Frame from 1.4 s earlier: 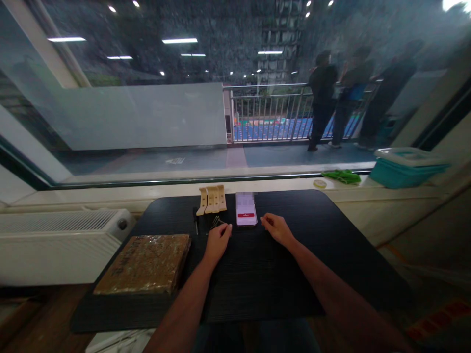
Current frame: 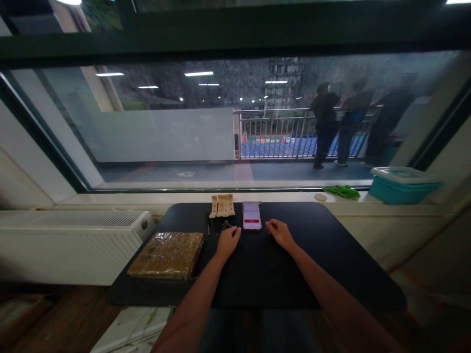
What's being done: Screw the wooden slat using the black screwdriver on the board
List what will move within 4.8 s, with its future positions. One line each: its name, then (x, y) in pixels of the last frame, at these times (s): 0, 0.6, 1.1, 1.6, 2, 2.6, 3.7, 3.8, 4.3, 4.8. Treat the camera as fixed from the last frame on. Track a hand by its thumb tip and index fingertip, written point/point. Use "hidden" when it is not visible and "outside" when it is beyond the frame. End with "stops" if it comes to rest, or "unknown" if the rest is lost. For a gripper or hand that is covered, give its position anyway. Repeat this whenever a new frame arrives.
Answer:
brown tape-wrapped board: (168, 255) (168, 255) (168, 255) (168, 255) (168, 255) (172, 254) (181, 249) (183, 248) (208, 243) (235, 241)
left hand: (240, 228)/(237, 238) (223, 229)/(224, 232) (175, 233)/(179, 234) (150, 240)/(154, 242) (144, 245)/(147, 246) (143, 253)/(147, 249) (148, 250)/(152, 246) (152, 249)/(156, 244) (178, 244)/(181, 239) (206, 245)/(207, 239)

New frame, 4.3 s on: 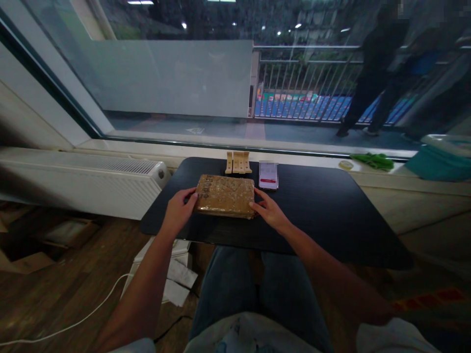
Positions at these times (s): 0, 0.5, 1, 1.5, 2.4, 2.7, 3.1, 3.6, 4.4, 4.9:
brown tape-wrapped board: (225, 195) (254, 196) (271, 203) (276, 206) (276, 208) (276, 208) stops
left hand: (195, 193)/(197, 189) (222, 196)/(222, 192) (240, 204)/(240, 197) (246, 208)/(245, 201) (247, 210)/(246, 203) stops
right hand: (248, 203)/(251, 188) (275, 201)/(275, 188) (293, 210)/(292, 197) (299, 213)/(297, 201) (301, 215)/(299, 204) stops

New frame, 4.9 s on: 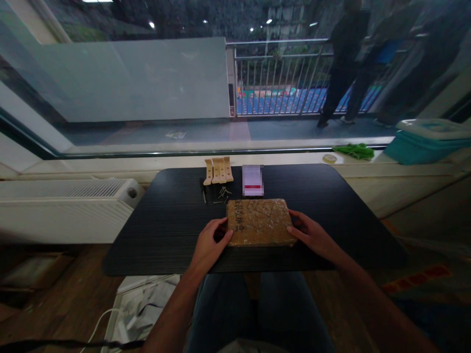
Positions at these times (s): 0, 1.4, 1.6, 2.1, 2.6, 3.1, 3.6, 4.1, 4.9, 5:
wooden slat with two holes: (209, 172) (209, 172) (209, 172) (209, 172) (210, 172) (206, 169) (204, 169) (206, 168) (218, 178) (218, 179)
left hand: (230, 230)/(229, 219) (202, 186)/(200, 183) (206, 185)/(202, 178) (210, 184)/(208, 180) (207, 184)/(206, 181) (206, 184)/(204, 181) (203, 185)/(200, 182) (204, 185)/(202, 182) (212, 202)/(209, 197) (212, 204)/(209, 198)
right hand: (287, 226)/(286, 213) (280, 178)/(279, 183) (279, 179)/(278, 184) stops

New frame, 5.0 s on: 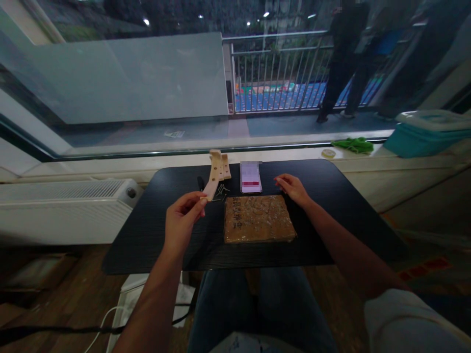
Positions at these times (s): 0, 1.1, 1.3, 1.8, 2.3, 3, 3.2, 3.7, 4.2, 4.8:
wooden slat with two holes: (214, 176) (228, 199) (229, 201) (233, 209) (240, 216) (241, 221) stops
left hand: (208, 201)/(205, 196) (218, 232)/(218, 228) (218, 234)/(218, 229) (226, 238)/(229, 220) (232, 237)/(240, 226) (236, 240)/(241, 229) (237, 238)/(241, 229) (236, 236)/(240, 228) stops
right hand: (275, 178)/(274, 181) (235, 183)/(237, 180) (235, 180)/(240, 179) (234, 184)/(242, 184) (238, 192)/(243, 191) (240, 198)/(244, 197) (240, 199)/(244, 198) stops

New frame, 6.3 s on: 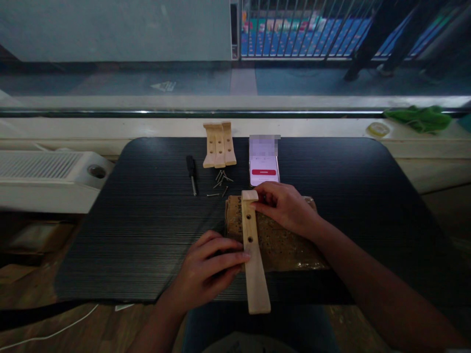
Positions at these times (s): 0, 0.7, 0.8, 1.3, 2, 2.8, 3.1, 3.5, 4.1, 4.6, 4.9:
left hand: (238, 263)/(249, 256) (237, 262)/(250, 257) (237, 263)/(249, 255) (235, 256)/(244, 247) (202, 229)/(210, 225) (202, 198)/(204, 192) (205, 197)/(207, 192) (206, 196)/(207, 194) (204, 194)/(206, 192) (194, 185)/(189, 193) (195, 186)/(189, 196)
right hand: (251, 205)/(253, 202) (251, 204)/(253, 202) (251, 204)/(253, 202) (252, 203)/(253, 200) (258, 201)/(252, 189) (311, 181)/(307, 174) (308, 184)/(304, 176) stops

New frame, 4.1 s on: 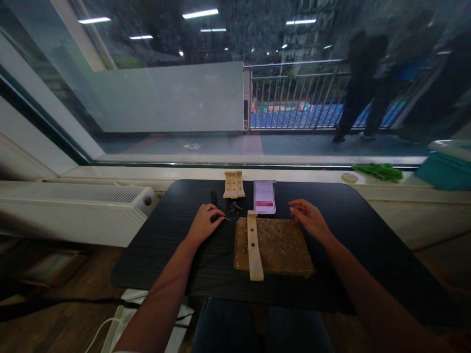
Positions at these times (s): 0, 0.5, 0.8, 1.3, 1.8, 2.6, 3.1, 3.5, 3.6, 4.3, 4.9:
black screwdriver: (213, 200) (213, 200) (214, 201) (212, 202) (207, 193) (271, 197) (292, 192) (292, 194) stops
small metal screw: (228, 219) (228, 219) (228, 219) (228, 219) (228, 219) (228, 219) (228, 219) (228, 219) (228, 219) (227, 212) (226, 207)
left hand: (222, 217)/(224, 216) (216, 210)/(211, 216) (217, 211)/(211, 219) (212, 210)/(211, 218) (207, 205)/(208, 214) (250, 206)/(249, 210) (227, 208)/(228, 210) (223, 220)/(224, 217) (223, 220)/(224, 219) (225, 209)/(225, 208) (227, 204)/(226, 203)
right hand: (288, 209)/(289, 206) (290, 209)/(289, 206) (290, 209)/(289, 206) (290, 209)/(290, 206) (290, 207)/(291, 206) (277, 204)/(270, 192) (300, 189)/(295, 188) (297, 190)/(294, 189) stops

